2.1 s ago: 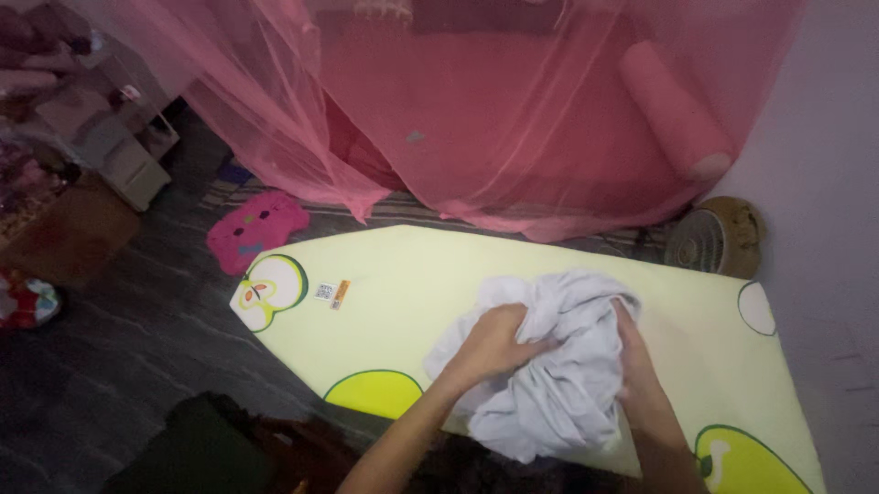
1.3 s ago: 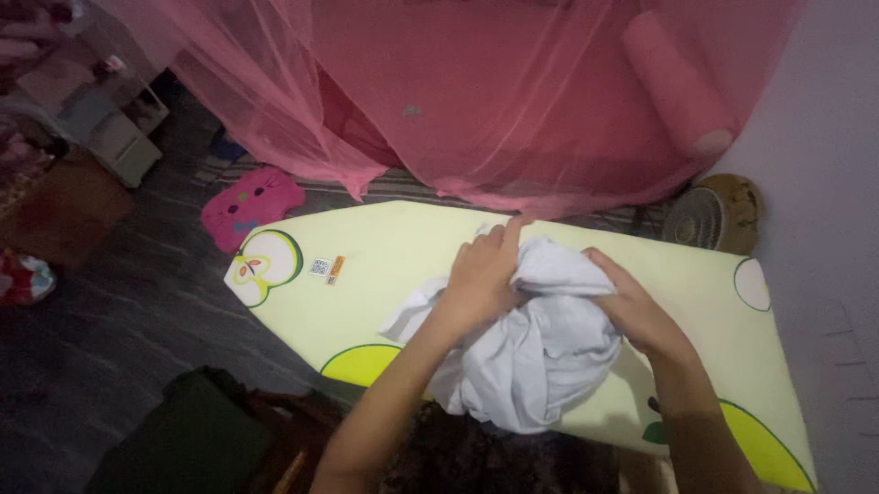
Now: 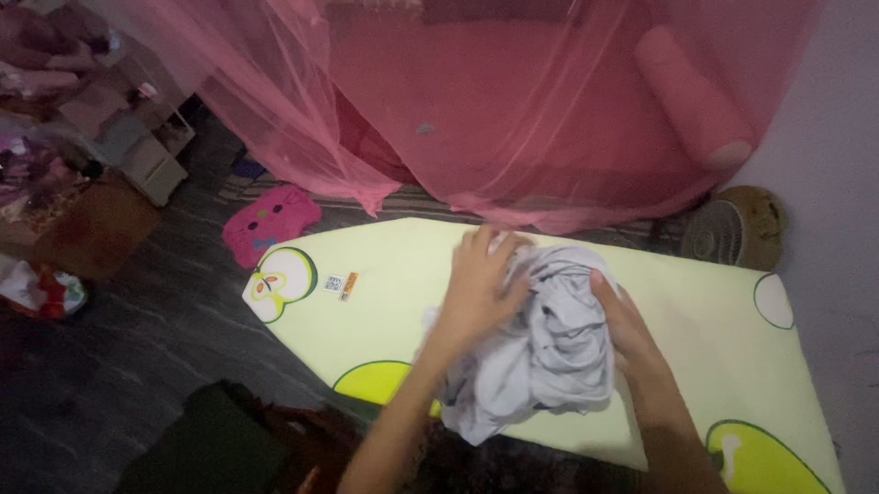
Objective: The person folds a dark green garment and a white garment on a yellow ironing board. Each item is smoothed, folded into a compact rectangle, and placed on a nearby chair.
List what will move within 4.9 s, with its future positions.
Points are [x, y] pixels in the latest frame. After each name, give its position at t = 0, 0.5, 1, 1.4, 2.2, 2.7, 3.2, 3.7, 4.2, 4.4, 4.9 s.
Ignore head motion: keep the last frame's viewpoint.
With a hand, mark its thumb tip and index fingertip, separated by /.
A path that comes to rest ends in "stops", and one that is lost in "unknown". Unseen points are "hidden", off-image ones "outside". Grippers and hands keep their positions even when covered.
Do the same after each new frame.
white garment: [533, 340] [531, 339] [536, 336] [538, 330] [486, 271] [506, 279] [482, 278] [506, 288] [507, 296] stops
left hand: [527, 286]/[523, 247] [552, 343]/[551, 315] [529, 298]/[528, 300] [541, 329]/[522, 256] [550, 323]/[548, 296] [474, 297]/[469, 290] [540, 327]/[512, 309] [503, 318]/[492, 273] [541, 267]/[530, 270] [542, 268]/[531, 253] [532, 288]/[533, 274]
right hand: [594, 276]/[572, 272] [620, 282]/[579, 282] [593, 325]/[595, 300] [629, 292]/[621, 283] [578, 317]/[584, 304] [609, 303]/[600, 292] [558, 289]/[559, 281] [582, 277]/[579, 283] [588, 289]/[592, 288] [627, 274]/[620, 276] [596, 308]/[602, 268]

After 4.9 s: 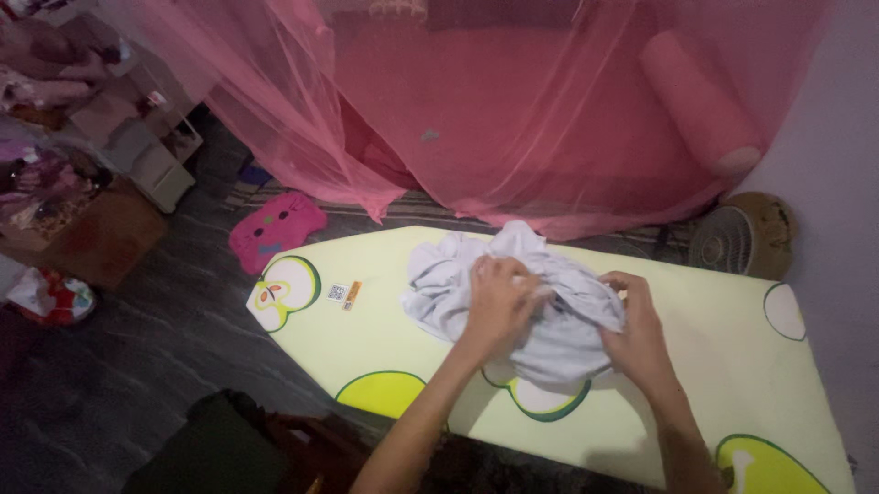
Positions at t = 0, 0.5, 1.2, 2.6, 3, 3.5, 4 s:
white garment: [519, 305] [518, 323] [527, 319] [517, 301] [495, 306] [523, 343] [507, 334]
left hand: [539, 300]/[540, 287] [499, 288]/[503, 283] [538, 354]/[498, 257] [458, 269]/[481, 257] [495, 278]/[516, 271] [519, 304]/[508, 272] [568, 349]/[555, 318]
right hand: [604, 321]/[610, 281] [603, 317]/[608, 278] [587, 293]/[580, 293] [656, 301]/[641, 292] [566, 337]/[575, 311] [609, 326]/[617, 309] [581, 316]/[584, 308]

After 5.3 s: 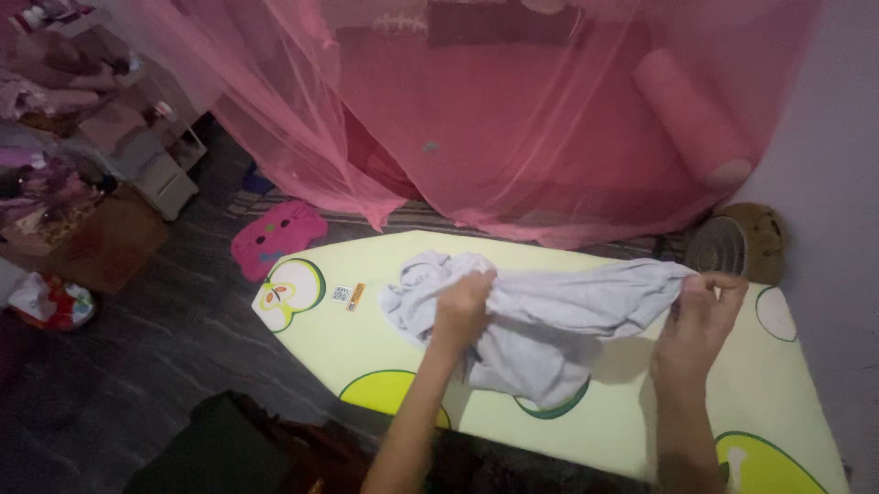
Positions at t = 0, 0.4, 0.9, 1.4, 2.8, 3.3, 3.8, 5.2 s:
white garment: [519, 318] [499, 323] [503, 321] [504, 324] [559, 341] [578, 350] [573, 358] [575, 348]
left hand: [491, 309]/[494, 269] [558, 331]/[552, 292] [505, 297]/[515, 304] [449, 284]/[465, 278] [436, 327]/[426, 292] [473, 320]/[469, 327] [515, 279]/[500, 280] [419, 280]/[419, 270]
right hand: [685, 279]/[688, 287] [606, 305]/[615, 288] [564, 313]/[568, 294] [536, 390]/[551, 387] [560, 349]/[558, 321] [712, 300]/[720, 269] [549, 321]/[552, 308] [553, 286]/[552, 265]

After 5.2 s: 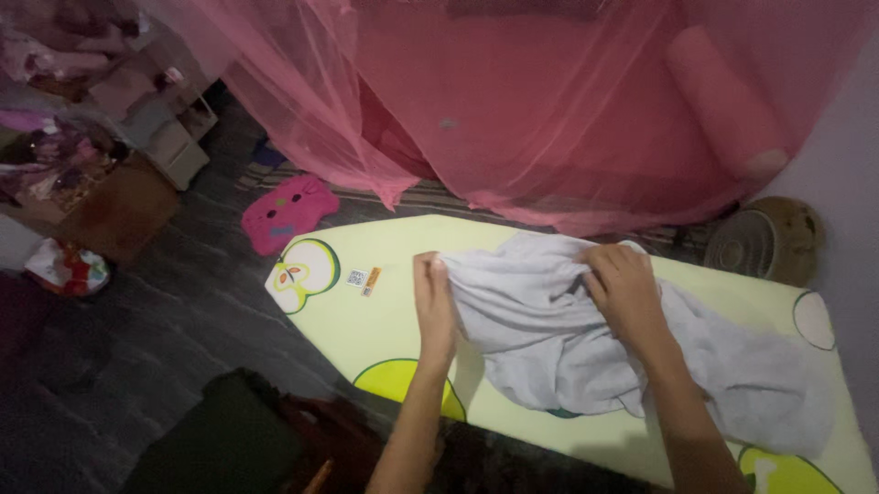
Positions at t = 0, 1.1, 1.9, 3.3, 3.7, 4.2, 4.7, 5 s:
left hand: [442, 263]/[442, 252] [526, 310]/[524, 300] [552, 297]/[530, 262] [518, 284]/[518, 287] [542, 310]/[515, 278] [540, 306]/[513, 270] [540, 308]/[529, 290] [525, 328]/[521, 282]
right hand: [582, 274]/[583, 252] [556, 299]/[558, 281] [617, 257]/[615, 239] [596, 287]/[627, 256] [565, 305]/[560, 296] [634, 298]/[619, 291] [572, 310]/[571, 288] [632, 262]/[623, 245]

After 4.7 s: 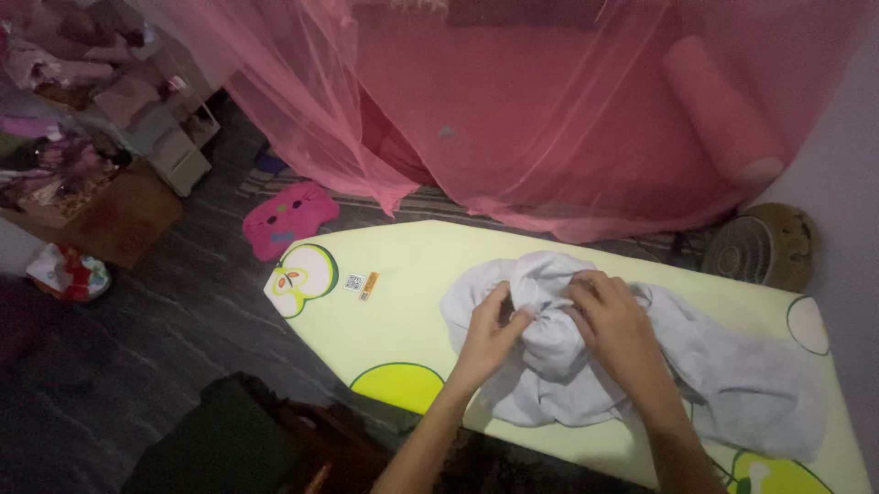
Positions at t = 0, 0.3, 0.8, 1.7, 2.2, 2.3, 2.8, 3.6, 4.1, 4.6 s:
left hand: [536, 314]/[525, 296] [521, 334]/[517, 288] [543, 318]/[515, 269] [528, 297]/[531, 278] [504, 283]/[475, 268] [514, 294]/[492, 274] [537, 318]/[526, 325] [556, 362]/[543, 353] [528, 358]/[511, 352] [522, 276]/[529, 279]
right hand: [566, 315]/[565, 294] [625, 269]/[617, 251] [643, 274]/[623, 267] [571, 321]/[576, 302] [671, 274]/[650, 259] [661, 276]/[642, 269] [659, 276]/[659, 274] [567, 328]/[569, 310] [649, 262]/[650, 256] [578, 315]/[590, 271]

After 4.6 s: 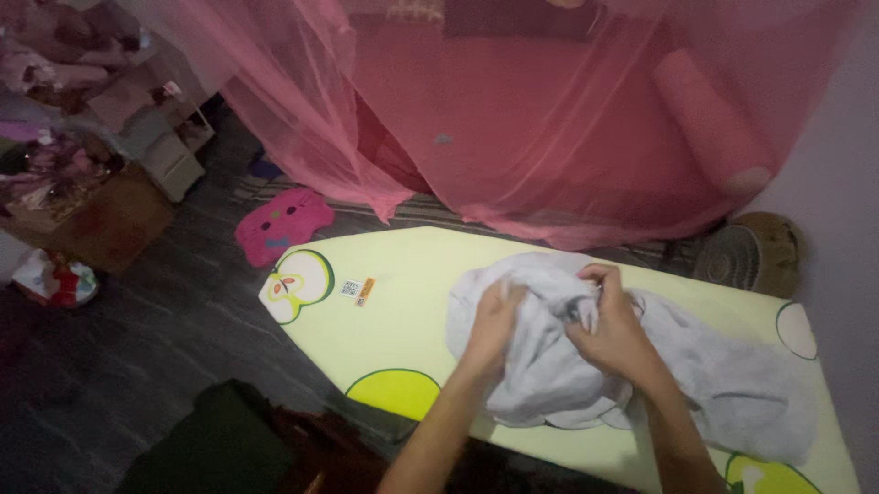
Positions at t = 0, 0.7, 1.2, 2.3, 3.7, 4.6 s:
white garment: [604, 354] [610, 356] [608, 359] [600, 346] [608, 356] [548, 288]
left hand: [520, 279]/[526, 282] [557, 308]/[548, 282] [532, 264]/[539, 282] [507, 327]/[509, 289] [511, 335]/[478, 295] [569, 394]/[569, 377]
right hand: [575, 318]/[587, 275] [625, 289]/[599, 275] [558, 328]/[571, 302] [647, 299]/[635, 299] [590, 361]/[641, 297] [660, 300]/[675, 275]

